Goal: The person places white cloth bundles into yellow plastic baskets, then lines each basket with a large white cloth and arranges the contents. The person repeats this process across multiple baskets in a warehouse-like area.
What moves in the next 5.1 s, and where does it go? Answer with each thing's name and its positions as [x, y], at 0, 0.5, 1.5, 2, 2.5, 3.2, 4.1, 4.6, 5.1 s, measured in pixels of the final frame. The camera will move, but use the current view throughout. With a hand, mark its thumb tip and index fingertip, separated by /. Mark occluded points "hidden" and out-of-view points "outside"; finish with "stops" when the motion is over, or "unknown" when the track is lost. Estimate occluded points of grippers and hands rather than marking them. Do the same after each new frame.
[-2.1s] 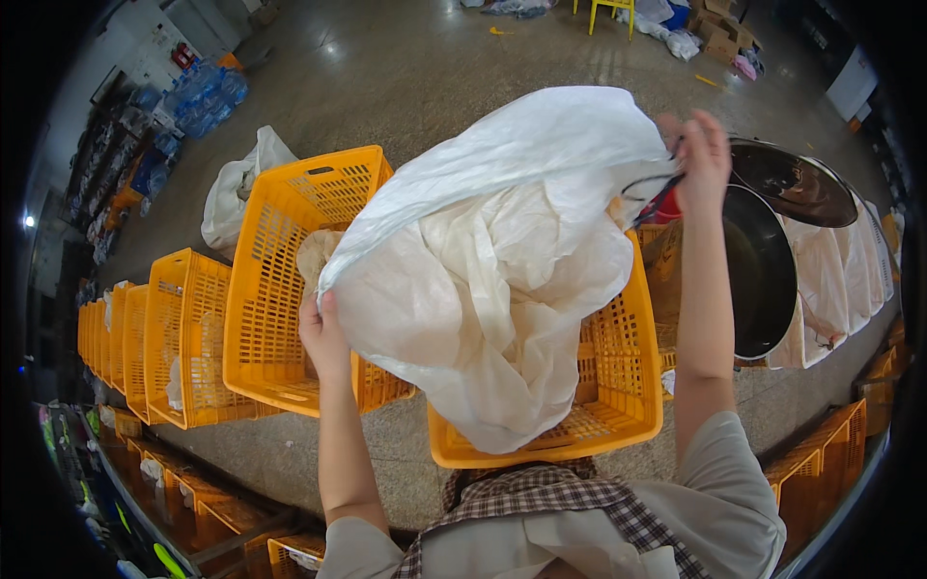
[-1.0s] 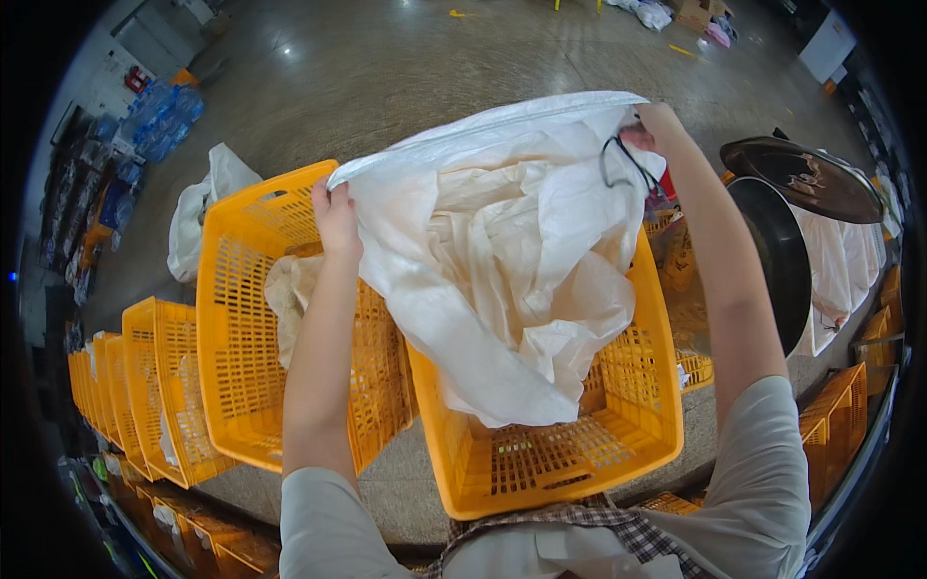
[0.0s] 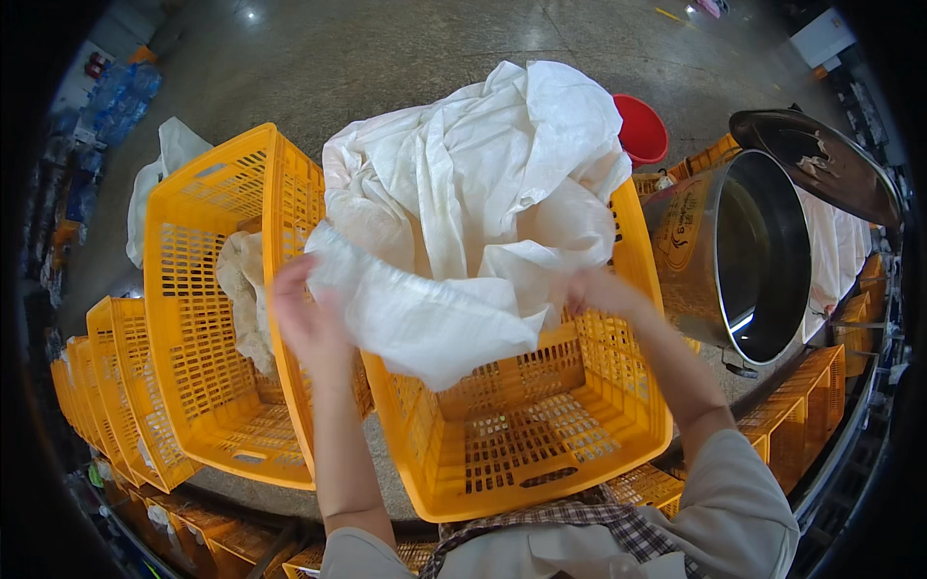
white woven sack with dark drawstring: [466, 229] [467, 299] [525, 393] [522, 335] [510, 311] [497, 296] [450, 331] stops
frayed beige woven sack: [243, 297] [243, 297] [243, 297] [243, 297] [243, 297] [243, 297] [243, 297] [243, 297] [279, 344]
yellow plastic basket: [239, 307] [239, 307] [239, 307] [239, 307] [239, 307] [239, 307] [239, 307] [271, 340] [265, 364]
left hand: [334, 284]/[309, 266] [392, 508]/[392, 498] [419, 505]/[414, 490] [431, 500]/[430, 485] [432, 476]/[423, 462] [482, 377]/[470, 348] [294, 470]/[246, 430] [335, 489]/[322, 478] [276, 463]/[258, 444]
right hand: [561, 293]/[562, 294] [553, 363]/[532, 355] [656, 407]/[625, 387] [640, 404]/[632, 406] [644, 407]/[648, 398] [541, 317]/[544, 274] [533, 352]/[536, 342] [288, 412]/[287, 403] [287, 343]/[286, 341]

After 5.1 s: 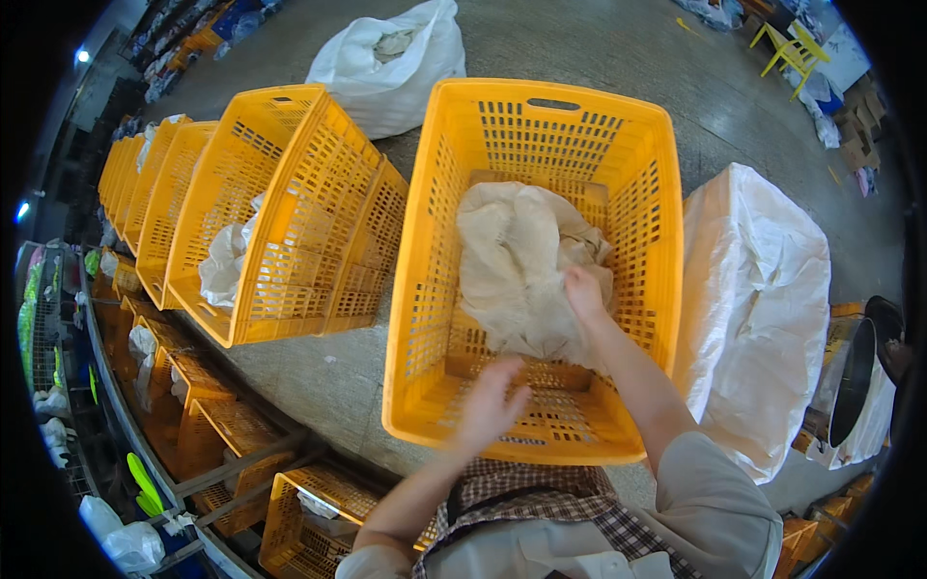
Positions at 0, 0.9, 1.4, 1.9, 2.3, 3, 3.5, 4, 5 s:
frayed beige woven sack: [530, 268] [575, 273] [556, 190] [545, 179] [553, 178] [524, 241] [548, 287] [541, 286] [552, 267]
left hand: [527, 391]/[519, 361] [393, 257]/[434, 205] [375, 96]/[394, 99] [396, 121]/[382, 123] [379, 185]/[371, 176] [364, 414]/[365, 412] [429, 448]/[437, 431] [380, 420]/[367, 400] [424, 367]/[407, 334]
right hand: [571, 275]/[563, 272] [791, 245]/[784, 218] [722, 132]/[719, 123] [666, 157]/[664, 158] [711, 205]/[709, 206] [569, 353]/[568, 344] [632, 470]/[631, 460] [563, 485]/[571, 472] [515, 379]/[528, 381]

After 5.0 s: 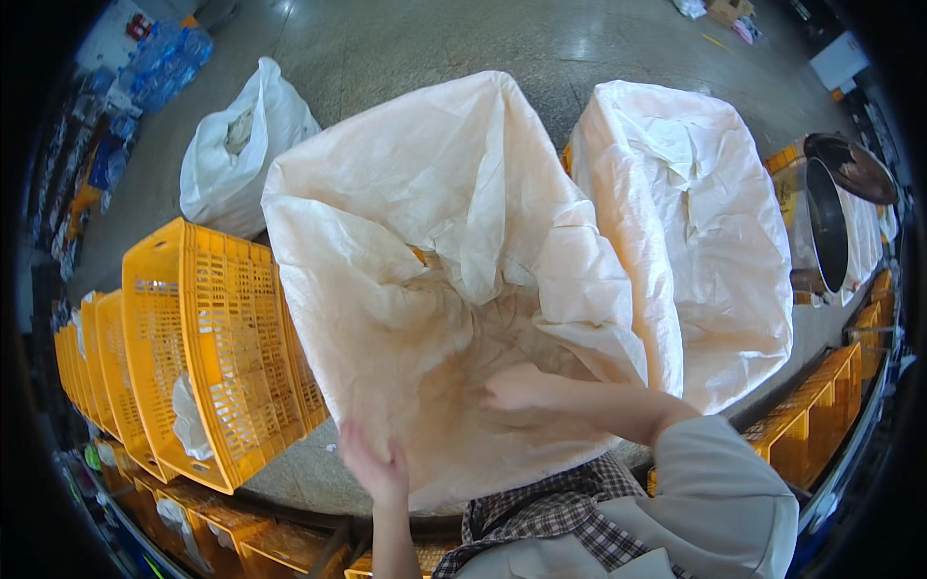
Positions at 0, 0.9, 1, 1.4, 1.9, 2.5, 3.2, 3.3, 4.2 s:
frayed beige woven sack: [456, 289] [472, 310] [464, 309] [463, 291] stops
yellow plastic basket: [456, 297] [490, 299] [485, 301] [473, 288] stops
glossy white woven sack: [188, 415] [188, 415] [188, 415] [188, 415] [188, 415] [213, 393] [179, 424] [182, 425] [148, 400]
left hand: [389, 440]/[354, 423] [396, 430]/[369, 404] [400, 438]/[371, 409] [244, 480]/[214, 459] [202, 469]/[199, 464] [220, 489]/[218, 481] [201, 424]/[205, 402] [170, 406]/[169, 390] [110, 406]/[104, 398]
right hand: [482, 404]/[497, 397] [581, 444]/[582, 434] [593, 436]/[596, 423] [611, 436]/[608, 416] [203, 443]/[203, 430] [218, 436]/[229, 424] [179, 495]/[184, 483] [222, 490]/[237, 480] [155, 289]/[167, 276]

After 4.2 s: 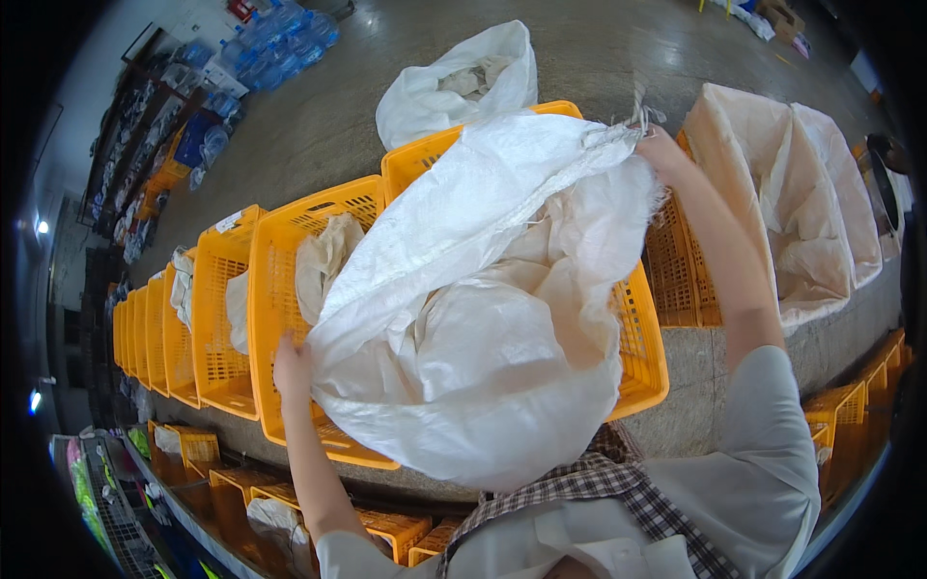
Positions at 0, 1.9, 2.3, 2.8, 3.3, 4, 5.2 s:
glossy white woven sack: [478, 304] [507, 249] [503, 249] [499, 276] [512, 305] [524, 295] [492, 270]
left hand: [308, 341]/[293, 329] [404, 143]/[384, 146] [418, 261]/[397, 232] [430, 446]/[429, 430] [440, 442]/[440, 434] [454, 434]/[447, 423] [376, 464]/[368, 455]
right hand: [622, 135]/[620, 133] [630, 167]/[617, 177] [612, 208]/[621, 180] [600, 402]/[586, 379] [658, 424]/[651, 416] [609, 452]/[599, 432] [416, 316]/[409, 311]

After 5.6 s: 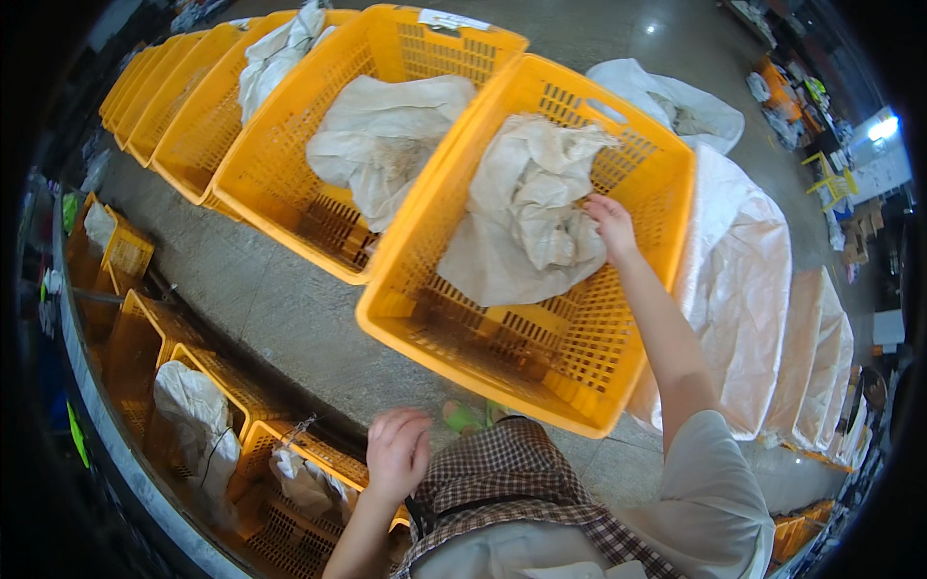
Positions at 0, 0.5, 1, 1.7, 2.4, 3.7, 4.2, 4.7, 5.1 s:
frayed cream woven sack: [527, 210] [524, 215] [520, 206] [583, 286] [580, 241] [569, 171] [560, 171] [576, 174] [567, 180]
left hand: [423, 436]/[426, 424] [398, 400]/[398, 384] [385, 319]/[387, 290] [524, 158]/[520, 141] [439, 123]/[445, 113] [544, 77]/[527, 60] [520, 92]/[506, 66] [504, 107]/[497, 72] [498, 112]/[510, 74]
right hand: [591, 207]/[588, 195] [585, 144]/[580, 146] [565, 224]/[562, 217] [766, 395]/[769, 385] [749, 306]/[762, 316] [669, 160]/[686, 155] [670, 159]/[690, 160] [693, 175]/[696, 184] [678, 238]/[692, 225]

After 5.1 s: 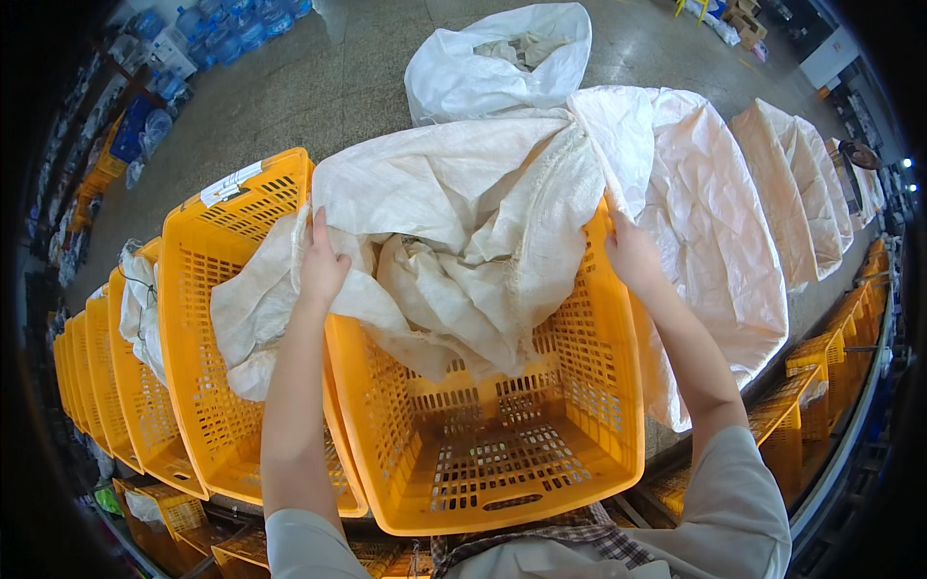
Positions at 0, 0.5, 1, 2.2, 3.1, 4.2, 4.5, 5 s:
frayed cream woven sack: [456, 243] [450, 250] [458, 260] [472, 365] [484, 341] [478, 334] stops
left hand: [339, 254]/[317, 206] [341, 252]/[317, 207] [423, 380]/[434, 363] [441, 501]/[436, 487] [438, 533]/[415, 504] [497, 466]/[493, 452] [499, 402]/[492, 389] [456, 356]/[437, 341]
right hand: [607, 237]/[614, 207] [537, 146]/[557, 117] [501, 363]/[498, 353] [569, 447]/[557, 431] [612, 422]/[607, 415] [508, 258]/[495, 231] [489, 289]/[480, 259] [526, 379]/[538, 359]

